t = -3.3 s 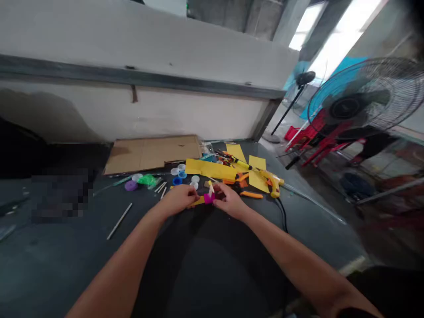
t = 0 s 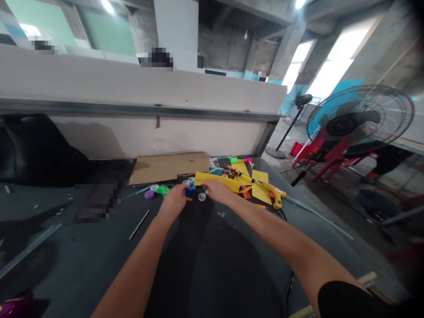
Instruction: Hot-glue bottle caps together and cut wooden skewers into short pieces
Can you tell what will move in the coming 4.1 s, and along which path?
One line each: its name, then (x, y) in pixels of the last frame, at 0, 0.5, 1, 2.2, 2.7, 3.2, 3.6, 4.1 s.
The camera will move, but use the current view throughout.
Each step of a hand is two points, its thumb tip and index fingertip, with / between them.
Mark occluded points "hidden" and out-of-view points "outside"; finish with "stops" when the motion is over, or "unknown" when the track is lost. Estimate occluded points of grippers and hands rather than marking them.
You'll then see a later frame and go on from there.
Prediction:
light blue bottle cap: (191, 186) (191, 189) (190, 188) (179, 190) (176, 186) (124, 184) (137, 184) (134, 184)
left hand: (183, 193)/(190, 190) (184, 194)/(189, 190) (193, 187)/(194, 185) (180, 181)/(184, 186) (174, 180)/(181, 177) (110, 180)/(127, 178) (133, 174)/(143, 180) (124, 175)/(136, 180)
right hand: (208, 190)/(199, 187) (196, 190)/(191, 188) (194, 188)/(193, 190) (195, 186)/(196, 185) (207, 185)/(205, 185) (173, 195)/(169, 196) (153, 205)/(154, 199) (147, 204)/(153, 202)

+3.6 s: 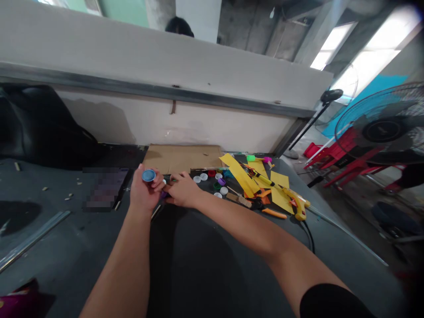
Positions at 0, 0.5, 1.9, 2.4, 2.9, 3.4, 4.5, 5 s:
yellow hot glue gun: (297, 204) (297, 204) (297, 204) (297, 204) (297, 204) hidden (314, 202) (253, 207)
purple bottle cap: (163, 195) hidden hidden (227, 197) (226, 208) (220, 212) (222, 214) hidden
purple bottle cap: (221, 182) (221, 182) (224, 180) (235, 201) (236, 211) (248, 211) stops
light blue bottle cap: (148, 176) (146, 177) (202, 187) (209, 177) stops
left hand: (144, 165)/(155, 174) (135, 166)/(148, 173) (204, 191)/(208, 182) (230, 197)/(228, 193) (226, 214)/(224, 206) (223, 216)/(219, 208) (223, 218)/(221, 209) (220, 209)/(218, 202)
right hand: (164, 200)/(165, 193) (157, 198)/(163, 196) (222, 182)/(223, 181) (229, 202)/(228, 202) (229, 221)/(230, 209) (280, 190)/(278, 182) (312, 205)/(305, 204) (250, 212)/(246, 214)

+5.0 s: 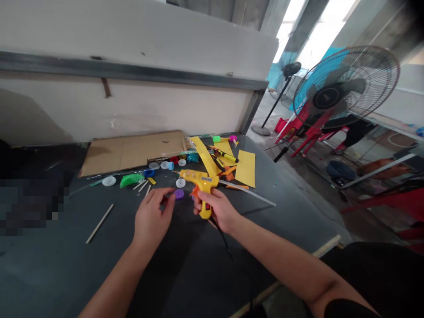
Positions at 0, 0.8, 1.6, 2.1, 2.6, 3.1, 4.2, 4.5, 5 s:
yellow hot glue gun: (203, 186) (181, 195) (180, 197) (180, 196) (179, 194) (192, 199) (221, 182) (231, 179) (215, 179)
purple bottle cap: hidden hidden hidden hidden hidden hidden (176, 188) (165, 140) (179, 174)
left hand: (175, 195)/(175, 189) (192, 203)/(187, 203) (187, 207)/(179, 205) (186, 208)/(177, 207) (188, 205)/(177, 204) (200, 215)/(178, 192) (180, 191)/(182, 184) (169, 147)/(169, 145) (178, 174)/(178, 171)
right hand: (199, 192)/(199, 194) (193, 222)/(190, 220) (202, 204)/(206, 215) (202, 204)/(206, 216) (202, 202)/(201, 197) (186, 215)/(181, 209) (221, 184)/(216, 190) (230, 175)/(223, 182) (210, 177)/(207, 185)

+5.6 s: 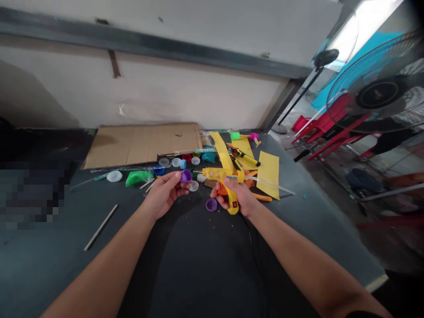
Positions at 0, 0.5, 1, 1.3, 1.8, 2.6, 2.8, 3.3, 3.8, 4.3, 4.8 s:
purple bottle cap: (186, 177) (194, 188) (199, 164) (175, 188) (186, 183) (183, 181) stops
left hand: (184, 173)/(189, 178) (196, 183)/(197, 188) (201, 161)/(198, 165) (178, 181)/(178, 184) (184, 179)/(188, 181) (180, 179)/(183, 178) stops
right hand: (224, 180)/(218, 190) (229, 182)/(222, 190) (233, 178)/(226, 186) (230, 183)/(223, 191) (228, 187)/(220, 195) (213, 192)/(213, 201) (213, 192)/(213, 203) (212, 192)/(214, 204) (210, 193)/(215, 202) stops

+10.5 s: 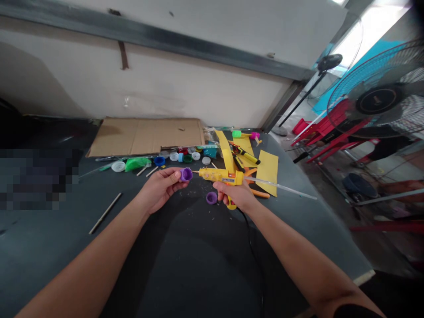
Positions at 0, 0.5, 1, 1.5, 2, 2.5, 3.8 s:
right hand: (212, 183)/(218, 193) (211, 183)/(217, 192) (212, 182)/(218, 192) (211, 183)/(217, 191) (210, 184)/(216, 193) (209, 186)/(214, 194) (219, 179)/(221, 194)

